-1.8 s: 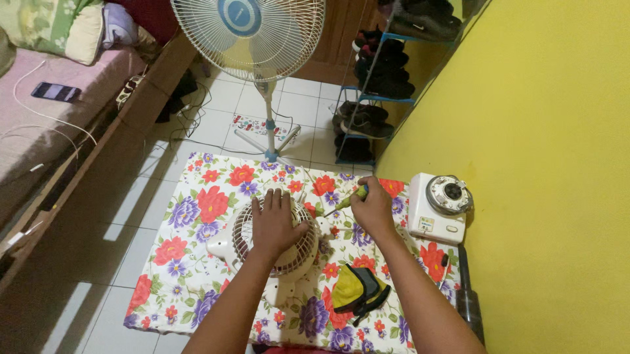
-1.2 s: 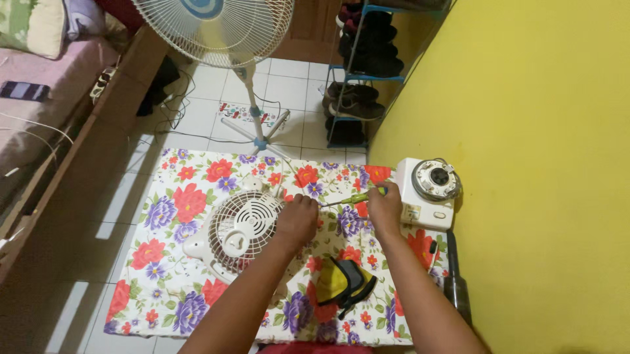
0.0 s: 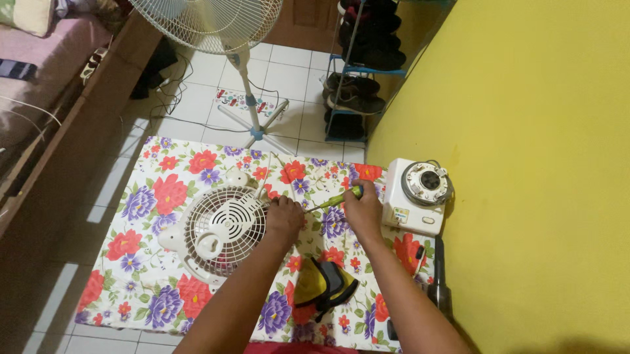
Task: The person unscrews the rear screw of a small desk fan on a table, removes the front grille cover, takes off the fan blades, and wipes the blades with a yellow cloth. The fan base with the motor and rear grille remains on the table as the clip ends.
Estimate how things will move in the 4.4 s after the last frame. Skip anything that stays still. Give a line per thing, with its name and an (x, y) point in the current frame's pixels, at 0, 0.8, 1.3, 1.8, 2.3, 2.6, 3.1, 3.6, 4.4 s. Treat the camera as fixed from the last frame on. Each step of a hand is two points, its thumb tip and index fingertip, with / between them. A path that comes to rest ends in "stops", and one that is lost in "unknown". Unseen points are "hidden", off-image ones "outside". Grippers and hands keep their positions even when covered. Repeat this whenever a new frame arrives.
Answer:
green-handled screwdriver: (336, 200) (307, 203) (294, 202) (289, 195) (289, 202) (296, 207) (291, 209) (297, 211) (304, 211)
left hand: (300, 223)/(293, 206) (252, 198)/(241, 191) (253, 198)/(242, 193) (257, 198)/(244, 192) stops
right hand: (349, 192)/(355, 182) (312, 197)/(317, 181) (283, 207)/(299, 196) (285, 208)/(290, 197) (287, 216)/(286, 205) (296, 209)/(310, 204) (284, 213)/(296, 204) (289, 217)/(306, 200) (295, 207)/(317, 208)

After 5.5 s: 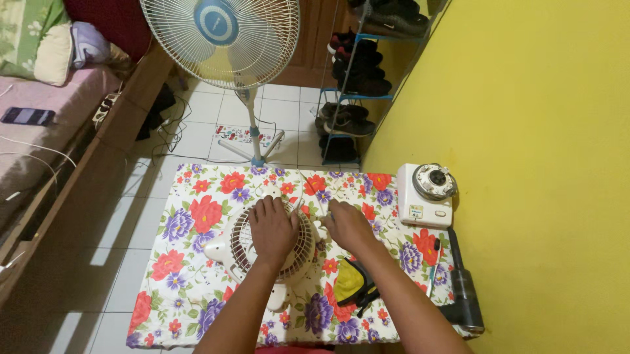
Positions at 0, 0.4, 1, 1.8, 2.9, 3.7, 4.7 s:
green-handled screwdriver: (327, 216) (330, 216) (341, 213) (338, 223) (334, 231) stops
left hand: (295, 211)/(279, 204) (300, 220)/(280, 198) (286, 214)/(244, 194) (296, 218)/(265, 200) (297, 219)/(265, 200) (298, 221)/(274, 202) (300, 222)/(283, 202)
right hand: (324, 219)/(332, 212) (338, 218)/(330, 208) (348, 204)/(355, 202) (340, 215)/(349, 209) (327, 234)/(343, 229) (322, 227)/(341, 228) (328, 229)/(342, 226)

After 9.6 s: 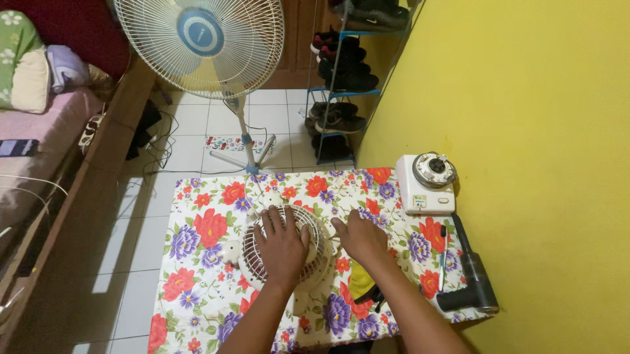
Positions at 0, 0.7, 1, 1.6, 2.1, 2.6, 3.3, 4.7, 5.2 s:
small white desk fan: (283, 247) (283, 247) (283, 248) (283, 247) (282, 247) (280, 248) (270, 248) (268, 254) (268, 254)
green-handled screwdriver: (339, 231) (339, 233) (338, 232) (334, 231) (343, 229) (361, 221) (382, 218) (361, 250) (361, 250)
left hand: (304, 226)/(286, 206) (305, 225)/(286, 206) (305, 225)/(286, 206) (305, 226)/(285, 207) (302, 225)/(283, 206) (299, 227)/(280, 208) (319, 265)/(322, 230) (322, 270)/(317, 231) (322, 268)/(317, 234)
right hand: (337, 224)/(354, 224) (339, 224)/(352, 220) (339, 226)/(357, 222) (330, 230)/(336, 213) (332, 225)/(340, 214) (350, 217)/(359, 208) (372, 217)/(380, 215) (332, 250)/(325, 240) (332, 244)/(329, 236)

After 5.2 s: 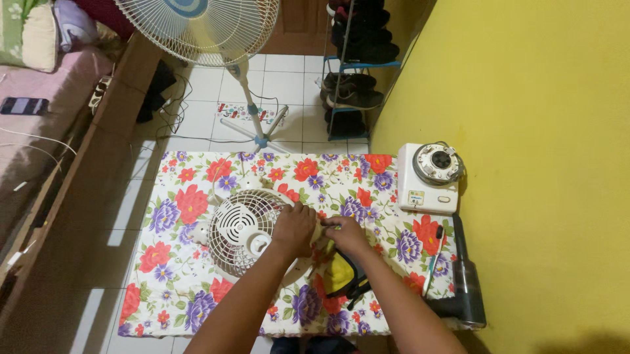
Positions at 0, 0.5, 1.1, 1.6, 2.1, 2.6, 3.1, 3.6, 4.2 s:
green-handled screwdriver: (330, 248) (330, 248) (305, 249) (282, 264) (286, 262) (285, 269) (292, 264) (279, 268) (290, 255)
left hand: (308, 253)/(307, 218) (312, 248)/(305, 213) (257, 240)/(226, 210) (269, 237)/(238, 212) (280, 244)/(274, 203) (282, 251)/(277, 204) (284, 250)/(277, 203) (285, 249)/(274, 202) (289, 248)/(267, 202)
right hand: (323, 229)/(321, 220) (340, 218)/(339, 219) (319, 225)/(320, 221) (308, 242)/(324, 231) (311, 232)/(331, 242) (311, 246)/(328, 243) (313, 240)/(334, 239) (308, 238)/(318, 225) (318, 221)/(335, 223)

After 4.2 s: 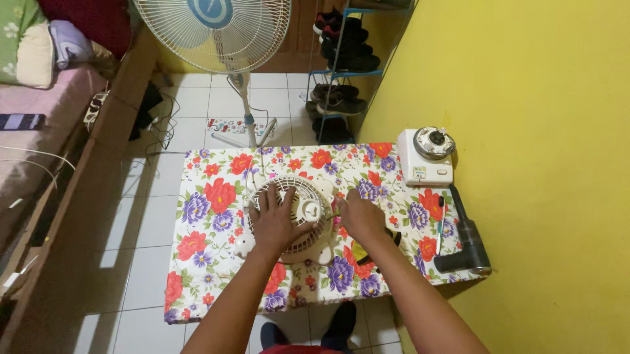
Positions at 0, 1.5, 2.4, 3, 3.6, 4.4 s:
green-handled screwdriver: (338, 212) (341, 202) (352, 203) (352, 212) (349, 213) (345, 216)
left hand: (315, 228)/(290, 189) (314, 223)/(289, 187) (309, 211)/(279, 186) stops
right hand: (338, 201)/(352, 203) (334, 204)/(347, 193) (354, 197)/(367, 191) (352, 205)/(363, 197) (346, 207)/(362, 206) (340, 213)/(357, 210)

